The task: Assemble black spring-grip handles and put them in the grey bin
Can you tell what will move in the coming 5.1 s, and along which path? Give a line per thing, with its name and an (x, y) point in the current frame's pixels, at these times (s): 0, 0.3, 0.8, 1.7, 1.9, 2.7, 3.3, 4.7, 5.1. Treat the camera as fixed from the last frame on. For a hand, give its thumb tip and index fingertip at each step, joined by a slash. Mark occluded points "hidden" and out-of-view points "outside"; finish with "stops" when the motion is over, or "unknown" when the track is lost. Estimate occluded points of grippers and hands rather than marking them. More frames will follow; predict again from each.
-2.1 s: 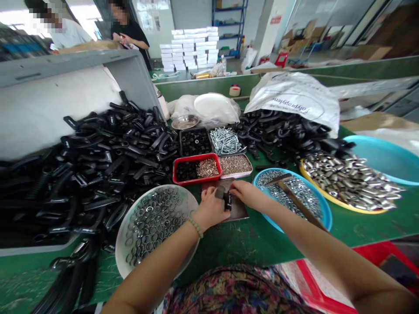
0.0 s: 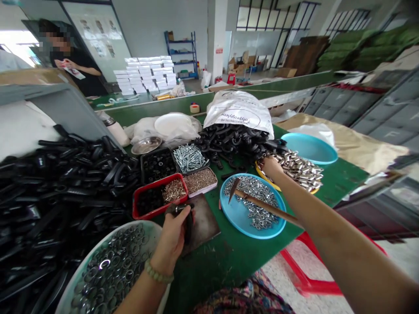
black straight handle half: (188, 220) (190, 226) (183, 235) (186, 223) (192, 228) (192, 249) (185, 270) (184, 233) (184, 233)
black hooked handle half: hidden hidden hidden hidden hidden (222, 206) (227, 252) (185, 215) (185, 215)
shiny metal sleeve: hidden (262, 159) (203, 207) (191, 217) (183, 206) (185, 214) (194, 221) (201, 217) (201, 217)
left hand: (190, 207)/(182, 203) (195, 216)/(186, 204) (187, 218)/(180, 211) (198, 225)/(198, 213) (188, 212)/(191, 209) (185, 220)/(184, 228) (194, 234)/(189, 237) (168, 188)/(169, 189) (167, 188)/(168, 187)
right hand: (261, 165)/(262, 163) (262, 162)/(261, 159) (204, 212)/(201, 206) (193, 222)/(189, 223) (198, 169)/(195, 167) (216, 185)/(212, 190) (192, 217)/(201, 232) (175, 186)/(175, 188) (177, 185)/(172, 186)

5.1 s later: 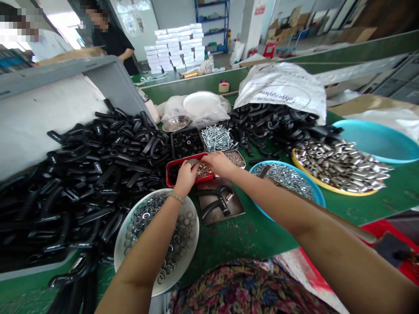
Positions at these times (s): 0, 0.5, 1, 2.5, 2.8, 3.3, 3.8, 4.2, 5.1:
black straight handle half: (211, 207) (217, 205) (221, 206) (225, 210) (229, 214) stops
black hooked handle half: (213, 192) (221, 189) (223, 189) (219, 204) (215, 208) (215, 208) (215, 208) (214, 208) (217, 205)
shiny metal sleeve: (229, 197) (229, 197) (229, 197) (227, 184) (221, 190) stops
left hand: (197, 165)/(198, 165) (215, 194)/(217, 195) (218, 193)/(219, 195) (217, 199)/(219, 205) (220, 171)/(216, 173) (225, 159)/(223, 162) (228, 154)/(226, 156) (216, 191)/(217, 189) (222, 210)/(221, 207)
right hand: (207, 163)/(203, 164) (233, 189)/(233, 191) (254, 187)/(252, 177) (243, 169)/(242, 166) (228, 161)/(229, 161) (230, 158)/(229, 158) (226, 184)/(225, 186) (224, 186)/(224, 187) (228, 185)/(226, 186)

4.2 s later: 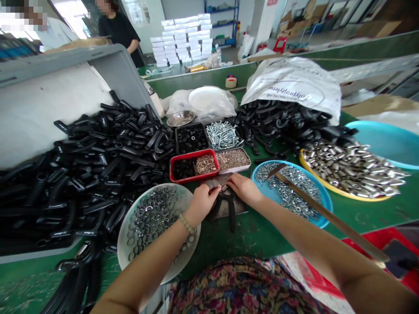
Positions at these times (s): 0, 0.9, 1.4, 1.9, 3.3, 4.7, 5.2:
thin red-handled awl: hidden hidden (249, 186) hidden (226, 197) hidden (242, 192)
left hand: (219, 187)/(220, 185) (224, 207)/(223, 204) (221, 208)/(221, 206) stops
right hand: (227, 183)/(228, 184) (231, 182)/(230, 184) (249, 184)/(247, 183) (243, 187)/(239, 183) (230, 194)/(229, 193) (229, 182)/(228, 180) (228, 183)/(224, 184)

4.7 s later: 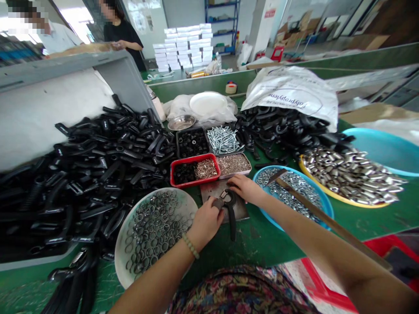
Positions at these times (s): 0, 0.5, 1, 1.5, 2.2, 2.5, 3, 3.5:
wooden-handled hammer: (315, 210) (315, 210) (315, 210) (315, 210) (315, 210) (315, 210) (310, 207) (253, 206)
left hand: (222, 211)/(223, 206) (220, 213)/(222, 209) (222, 213)/(223, 209) (223, 208)/(223, 205) (223, 208)/(222, 204) (224, 208)/(222, 204) (222, 214)/(219, 215) (221, 213)/(221, 212)
right hand: (230, 187)/(228, 185) (229, 189)/(225, 189) (230, 187)/(228, 188) (234, 184)/(232, 185) (228, 187)/(226, 189) (227, 191)/(226, 193) (291, 196)/(290, 188) (245, 200)/(236, 186)

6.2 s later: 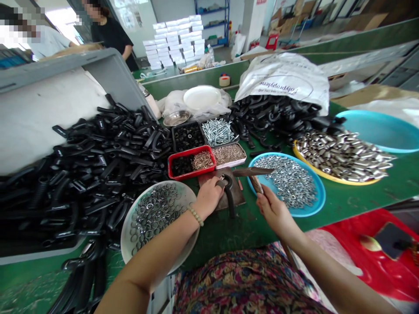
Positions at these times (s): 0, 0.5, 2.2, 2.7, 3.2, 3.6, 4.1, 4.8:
black straight handle half: (230, 201) (230, 199) (213, 202) (225, 201) (227, 203) (229, 179) (139, 230) (80, 281)
black hooked handle half: (220, 190) (221, 188) (231, 197) (233, 186) (240, 194) (239, 183) (146, 217) (96, 271)
wooden-handled hammer: (270, 210) (265, 210) (295, 183) (298, 199) stops
left hand: (223, 188)/(222, 187) (223, 187)/(222, 187) (180, 163)/(181, 161) (179, 164)/(182, 161) (207, 186)/(209, 182) (197, 189)/(193, 181) (138, 215)/(142, 207) (59, 290)/(59, 284)
right hand: (258, 195)/(254, 185) (254, 196)/(250, 187) (282, 179)/(280, 167) (229, 189)/(233, 187) (237, 185)/(237, 194) (235, 192)/(232, 180) (210, 155)/(205, 155) (220, 137)/(218, 141)

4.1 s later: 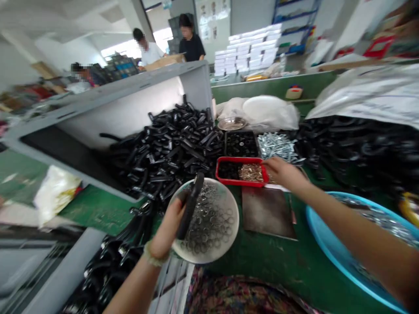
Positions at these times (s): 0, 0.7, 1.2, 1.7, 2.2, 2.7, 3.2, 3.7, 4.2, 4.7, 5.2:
black straight handle half: (187, 212) (135, 227) hidden hidden hidden hidden hidden hidden hidden hidden hidden
black hooked handle half: (192, 203) (145, 226) hidden hidden hidden hidden hidden hidden hidden hidden hidden
silver bolt: hidden hidden hidden hidden (271, 181) (266, 208) (224, 199) (261, 213) (340, 232) outside (383, 261)
black round knob: hidden hidden hidden (242, 143) (261, 182) (264, 205) (219, 207) (266, 225) (349, 246) outside (389, 281)
left hand: (194, 200)/(195, 194) (127, 226)/(128, 222) (254, 141)/(255, 138) (248, 144)/(250, 143) (261, 180)/(260, 176) (274, 223)/(269, 200) (221, 209)/(221, 203) (218, 199)/(220, 199) (351, 243)/(337, 221) (373, 260)/(384, 271) (360, 250)/(360, 248)
right hand: (270, 171)/(261, 169) (279, 154)/(275, 157) (279, 158)/(277, 157) (276, 154)/(272, 155) (268, 187)/(269, 185) (269, 216)/(261, 210) (232, 196)/(231, 203) (269, 228)/(264, 224) (359, 260)/(347, 244) outside (401, 294)/(391, 276)

